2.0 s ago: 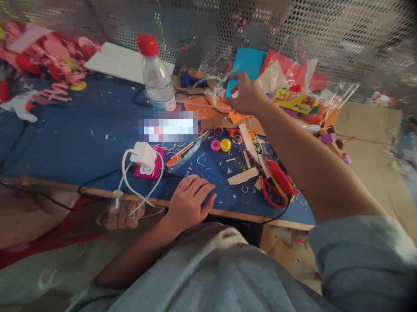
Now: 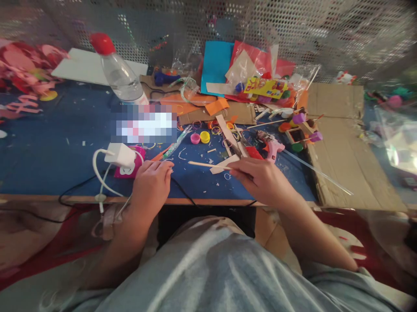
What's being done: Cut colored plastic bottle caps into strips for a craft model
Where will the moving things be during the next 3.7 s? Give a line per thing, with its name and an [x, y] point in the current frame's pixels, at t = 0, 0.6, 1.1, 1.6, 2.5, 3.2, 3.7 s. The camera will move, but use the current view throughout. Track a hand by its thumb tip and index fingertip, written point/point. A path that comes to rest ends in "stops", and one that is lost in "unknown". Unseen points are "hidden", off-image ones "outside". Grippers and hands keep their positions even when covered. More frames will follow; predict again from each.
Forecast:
thin wooden stick: [210, 166] [230, 177] [221, 194] [218, 191] [205, 181] [201, 181] [199, 183]
left hand: [170, 169]/[174, 167] [183, 170]/[185, 160] [203, 190]/[204, 192] [191, 185]/[191, 188] [183, 179]/[173, 182] [184, 183]/[172, 187] [185, 183]/[170, 188]
right hand: [231, 170]/[223, 175] [250, 187]/[233, 181] [239, 196]/[236, 200] [246, 195]/[242, 198] [230, 183]/[238, 189] [225, 182]/[234, 188] [224, 183]/[233, 191]

